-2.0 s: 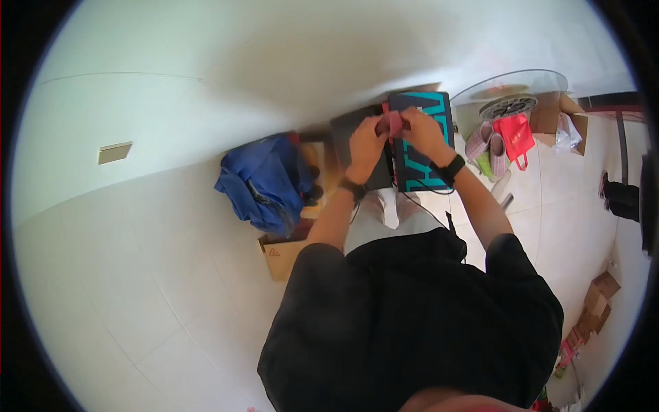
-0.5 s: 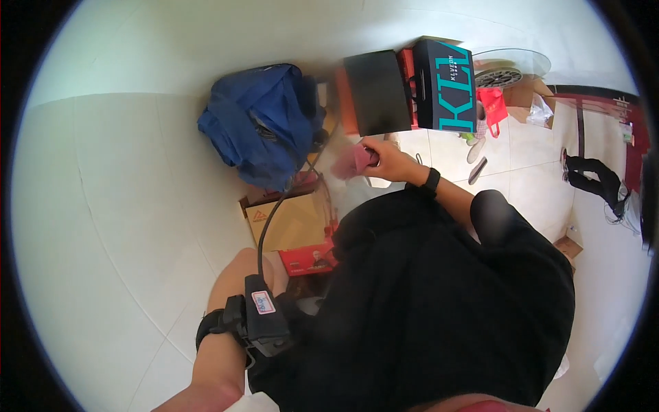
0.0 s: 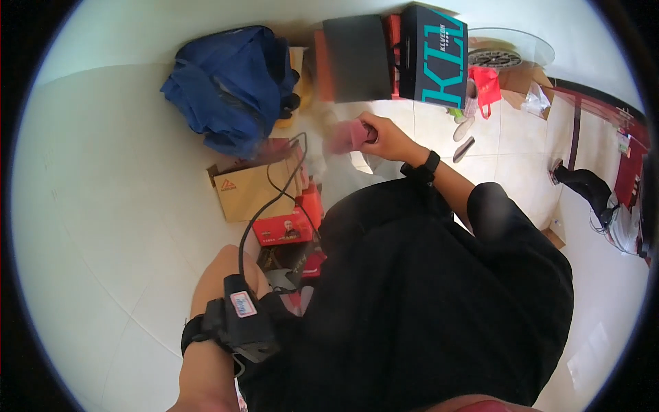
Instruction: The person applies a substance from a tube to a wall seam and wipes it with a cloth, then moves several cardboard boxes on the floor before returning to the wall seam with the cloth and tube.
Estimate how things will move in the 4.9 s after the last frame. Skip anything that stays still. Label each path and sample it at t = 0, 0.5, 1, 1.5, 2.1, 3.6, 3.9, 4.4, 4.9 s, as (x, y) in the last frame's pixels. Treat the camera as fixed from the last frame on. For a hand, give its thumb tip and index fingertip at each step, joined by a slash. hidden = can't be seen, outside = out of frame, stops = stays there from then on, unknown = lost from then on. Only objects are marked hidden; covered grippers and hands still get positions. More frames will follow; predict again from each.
pink cloth: (351, 135) (379, 120) (358, 94) (373, 92) (365, 58) (343, 80) (349, 35) (371, 77) (369, 130)
right hand: (359, 146)/(357, 127) (385, 128)/(382, 111) (362, 103)/(363, 90) (375, 103)/(379, 90) (370, 67)/(372, 54) (353, 85)/(348, 72) (357, 38)/(353, 30) (375, 86)/(377, 71) (371, 137)/(373, 127)

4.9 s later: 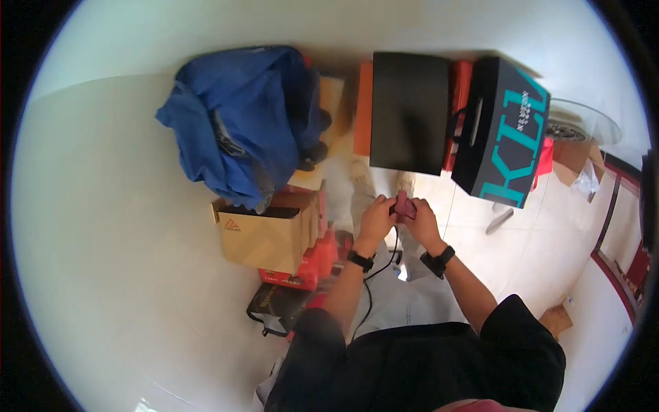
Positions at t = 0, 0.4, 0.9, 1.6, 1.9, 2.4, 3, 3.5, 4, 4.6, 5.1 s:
pink cloth: (404, 206) (471, 169) hidden hidden hidden hidden hidden hidden hidden hidden hidden
left hand: (395, 212)/(396, 203) (457, 184)/(463, 158) unknown
right hand: (404, 216)/(410, 204) (469, 190)/(481, 163) unknown

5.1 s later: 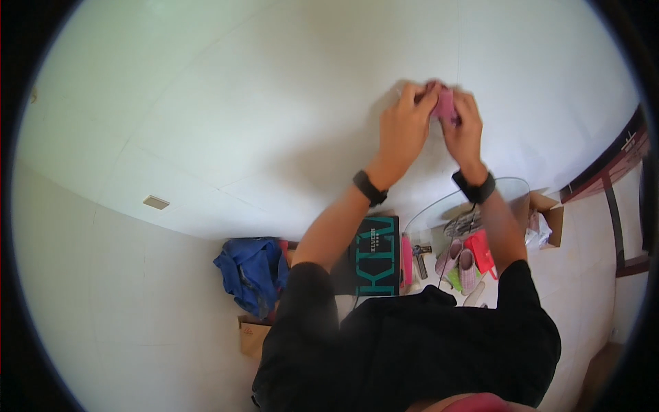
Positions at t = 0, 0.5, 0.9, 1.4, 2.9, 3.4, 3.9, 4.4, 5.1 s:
pink cloth: (441, 103) (438, 120) (366, 163) (385, 149) (362, 268) (372, 263) (394, 287) (395, 260) (396, 292)
left hand: (429, 106)/(439, 88) (428, 125)/(437, 109) (355, 170)/(359, 159) (374, 154)/(375, 143) (357, 273)/(356, 266) (367, 266)/(366, 261) (387, 289)/(389, 283) (390, 261)/(390, 256) (389, 291)/(390, 292)
right hand: (443, 110)/(445, 90) (437, 129)/(442, 113) (371, 171)/(372, 160) (392, 156)/(388, 141) (368, 269)/(364, 262) (380, 269)/(376, 260) (399, 292)/(397, 285) (400, 267)/(399, 259) (398, 297)/(399, 292)

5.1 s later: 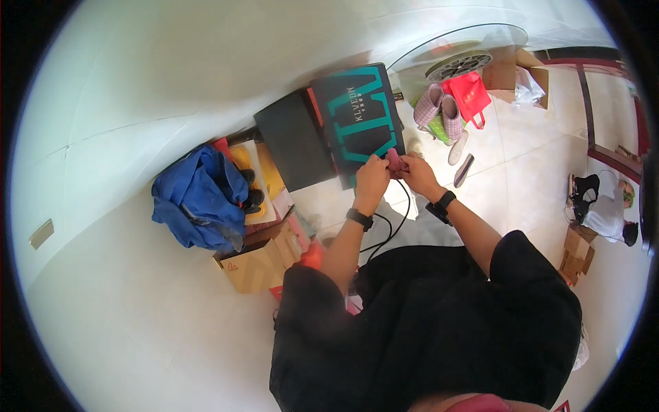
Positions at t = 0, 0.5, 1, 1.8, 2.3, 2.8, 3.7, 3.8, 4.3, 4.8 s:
pink cloth: (395, 164) (443, 165) (534, 131) hidden hidden outside hidden hidden hidden hidden
left hand: (386, 165)/(387, 165) (436, 174)/(433, 161) (532, 143)/(529, 124) unknown
right hand: (401, 171)/(400, 163) (451, 171)/(442, 156) (532, 144)/(535, 123) unknown

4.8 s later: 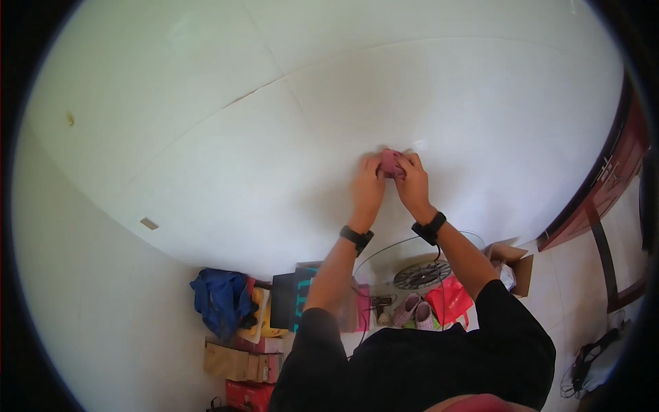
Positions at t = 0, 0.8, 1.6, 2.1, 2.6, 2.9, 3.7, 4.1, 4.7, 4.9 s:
pink cloth: (390, 164) (400, 145) (396, 168) (369, 185) (384, 215) (391, 196) (379, 213) (332, 229) (333, 210) (346, 226)
left hand: (381, 167)/(383, 158) (386, 150)/(387, 140) (384, 173)/(384, 162) (357, 190)/(358, 178) (373, 215)/(375, 208) (383, 199)/(384, 194) (370, 216)/(372, 210) (324, 232)/(323, 225) (320, 213)/(318, 206) (334, 227)/(335, 220)
right hand: (400, 169)/(396, 156) (406, 155)/(406, 137) (396, 178)/(396, 163) (377, 191)/(370, 175) (392, 216)/(386, 205) (400, 201)/(395, 189) (385, 216)/(382, 203) (339, 233)/(335, 222) (338, 217)/(337, 207) (351, 230)/(351, 221)

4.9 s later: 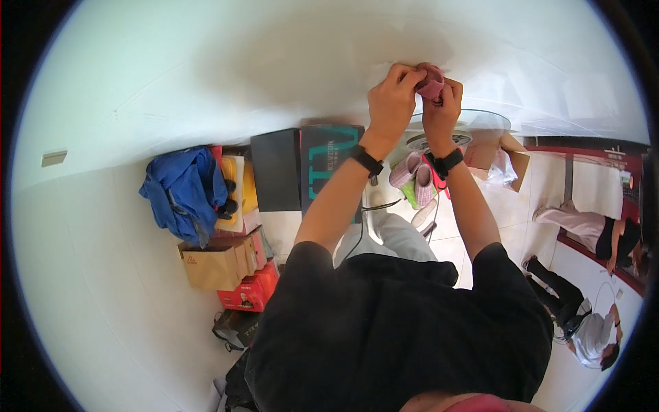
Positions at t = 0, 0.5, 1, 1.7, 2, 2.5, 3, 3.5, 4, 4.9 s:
pink cloth: (429, 82) (377, 172) (324, 210) (327, 211) (320, 170) (353, 202) (288, 197) (271, 197) (295, 169) (289, 193)
left hand: (413, 81)/(423, 72) (369, 177)/(368, 166) (322, 215)/(318, 207) (323, 216)/(320, 205) (316, 176)/(314, 165) (344, 208)/(344, 197) (285, 205)/(281, 197) (267, 200)/(266, 193) (287, 174)/(286, 166) (285, 201)/(283, 197)
right hand: (426, 87)/(433, 76) (379, 179)/(381, 167) (332, 214)/(330, 205) (333, 217)/(333, 206) (329, 180)/(328, 169) (358, 208)/(357, 198) (294, 203)/(290, 192) (278, 201)/(276, 193) (297, 175)/(298, 171) (293, 196)/(295, 196)

